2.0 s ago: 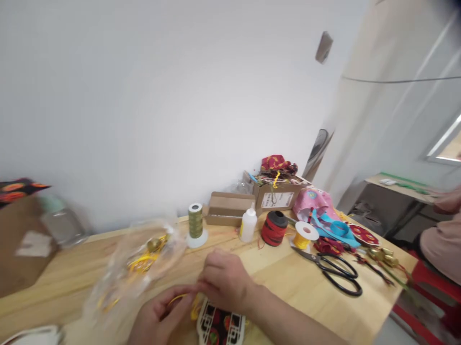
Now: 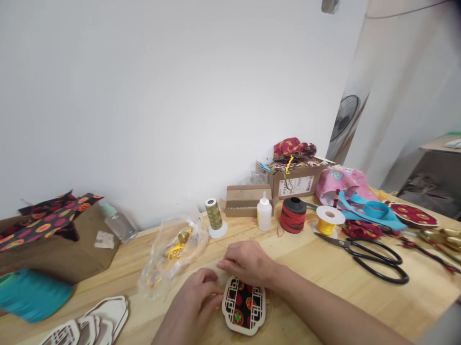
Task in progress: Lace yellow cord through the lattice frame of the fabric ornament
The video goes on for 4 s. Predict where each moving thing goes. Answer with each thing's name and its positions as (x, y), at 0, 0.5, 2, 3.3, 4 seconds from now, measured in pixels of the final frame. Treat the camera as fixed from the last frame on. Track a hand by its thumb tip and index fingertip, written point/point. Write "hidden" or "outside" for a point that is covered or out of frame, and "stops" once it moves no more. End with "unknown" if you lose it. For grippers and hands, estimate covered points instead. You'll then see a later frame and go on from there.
fabric ornament with wooden lattice frame: (243, 305) (244, 309) (245, 301) (239, 305) (225, 304)
yellow knotted cord: (218, 303) hidden (221, 277) (226, 282) (211, 283)
left hand: (221, 292)/(226, 303) (219, 290)/(226, 298) (217, 289)/(229, 286) (222, 288)/(231, 297) (210, 271)/(210, 277)
right hand: (220, 264)/(229, 267) (221, 309)/(220, 286) (225, 273)/(223, 276) (235, 266)/(242, 278) (221, 292)/(225, 283)

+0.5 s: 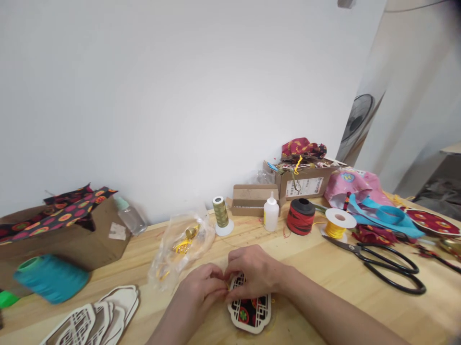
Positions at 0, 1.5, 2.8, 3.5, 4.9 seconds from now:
fabric ornament with wooden lattice frame: (250, 306) (251, 298) (246, 301) (235, 299) (235, 299)
yellow knotted cord: hidden (227, 273) (231, 279) (217, 279) (210, 268)
left hand: (225, 286)/(232, 294) (223, 285)/(235, 283) (228, 284)/(237, 293) (217, 266)/(216, 273) (208, 261)/(208, 264)
right hand: (227, 305)/(226, 282) (231, 270)/(229, 273) (241, 264)/(247, 276) (227, 287)/(230, 279) (254, 217)/(253, 231)

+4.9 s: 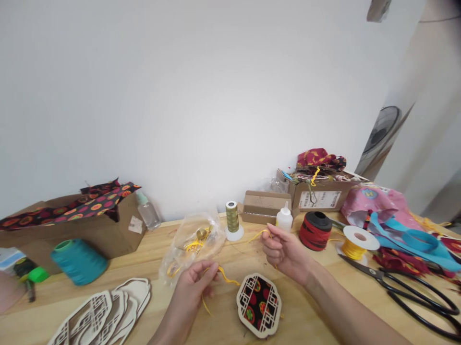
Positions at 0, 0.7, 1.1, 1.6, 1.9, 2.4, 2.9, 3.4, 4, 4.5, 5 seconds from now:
fabric ornament with wooden lattice frame: (259, 305) (259, 305) (259, 305) (259, 305) (259, 305) (243, 313) (227, 315) (264, 325) (257, 319) stops
yellow knotted cord: (222, 271) (227, 277) (230, 282) (233, 283) (233, 279) (201, 267) (188, 271) (220, 281) (236, 287) (235, 283) (234, 288)
left hand: (220, 265)/(219, 267) (225, 270)/(228, 276) (229, 272)/(229, 283) (233, 277)/(236, 280) (229, 274)/(235, 276) (198, 257)/(189, 268) (189, 255)/(183, 254) (214, 269)/(212, 270) (235, 276)/(233, 288) (235, 279)/(237, 286) (234, 283)/(235, 292)
right hand: (269, 225)/(267, 239) (230, 293)/(228, 267) (232, 274)/(231, 287) (236, 264)/(233, 280) (238, 263)/(233, 277) (254, 267)/(236, 276) (245, 326)/(223, 315) (295, 332)/(268, 325) (273, 286)/(272, 286) (247, 266)/(245, 278) (261, 243)/(265, 257)

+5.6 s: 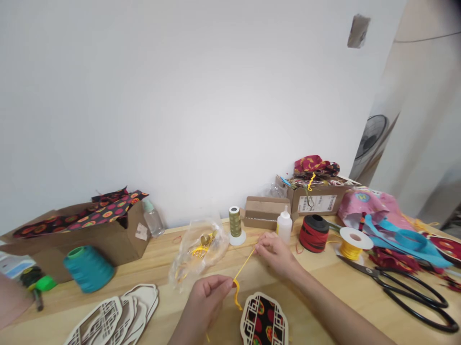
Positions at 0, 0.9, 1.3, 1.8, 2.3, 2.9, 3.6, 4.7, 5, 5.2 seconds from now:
yellow knotted cord: (237, 287) (236, 289) (240, 284) (241, 277) (238, 278) (233, 279) stops
left hand: (235, 277)/(239, 290) (237, 281)/(241, 286) (241, 278)/(245, 276) (239, 278)/(243, 285) (237, 276)/(241, 273) (238, 277)/(241, 286) (236, 276)/(241, 285) (232, 274)/(234, 269) (232, 276)/(235, 267) (234, 278)/(238, 271)
right hand: (257, 244)/(255, 254) (239, 277)/(233, 274) (241, 265)/(242, 277) (247, 252)/(249, 266) (247, 283)/(229, 277) (239, 288)/(229, 281) (237, 286)/(230, 281) (239, 282)/(228, 280) (239, 281)/(228, 278) (240, 278)/(228, 278)

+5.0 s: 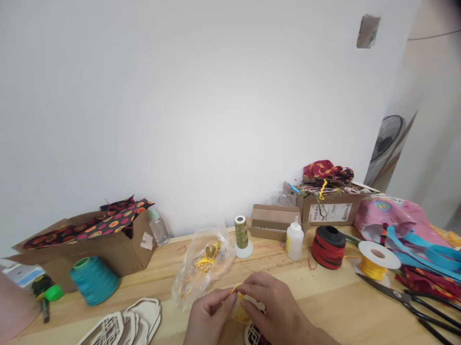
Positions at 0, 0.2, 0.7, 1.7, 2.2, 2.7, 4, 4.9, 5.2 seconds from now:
yellow knotted cord: (239, 298) (240, 298) (241, 306) (239, 308) (238, 303) (237, 301) (240, 302) (235, 304) (236, 306)
left hand: (239, 295)/(241, 284) (241, 297)/(245, 288) (244, 298)/(252, 300) (243, 299)/(250, 291) (238, 295)/(240, 289) (247, 309)/(247, 289) (242, 301)/(243, 298) (241, 297)/(237, 323) (242, 299)/(246, 313)
right hand: (246, 301)/(235, 298) (247, 298)/(235, 297) (245, 303)/(236, 302) (247, 306)/(234, 299) (244, 304)/(235, 304) (245, 301)/(236, 295) (248, 296)/(241, 299) (245, 304)/(243, 305) (245, 303)/(243, 306)

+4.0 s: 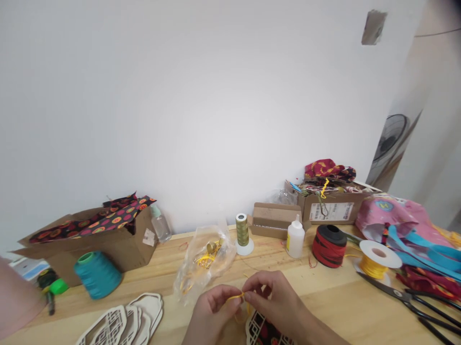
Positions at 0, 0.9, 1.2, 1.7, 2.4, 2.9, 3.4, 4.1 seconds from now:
left hand: (242, 297)/(244, 294) (242, 293)/(237, 319) (243, 295)/(246, 309) (240, 295)/(245, 316) (246, 295)/(241, 315) (245, 289)/(245, 310) (246, 294)/(242, 311) (242, 297)/(237, 317)
right hand: (248, 292)/(242, 295) (246, 300)/(244, 301) (246, 299)/(244, 302) (247, 299)/(242, 299) (244, 319)/(240, 296) outside/(236, 273) (249, 306)/(235, 280) (247, 307)/(239, 296)

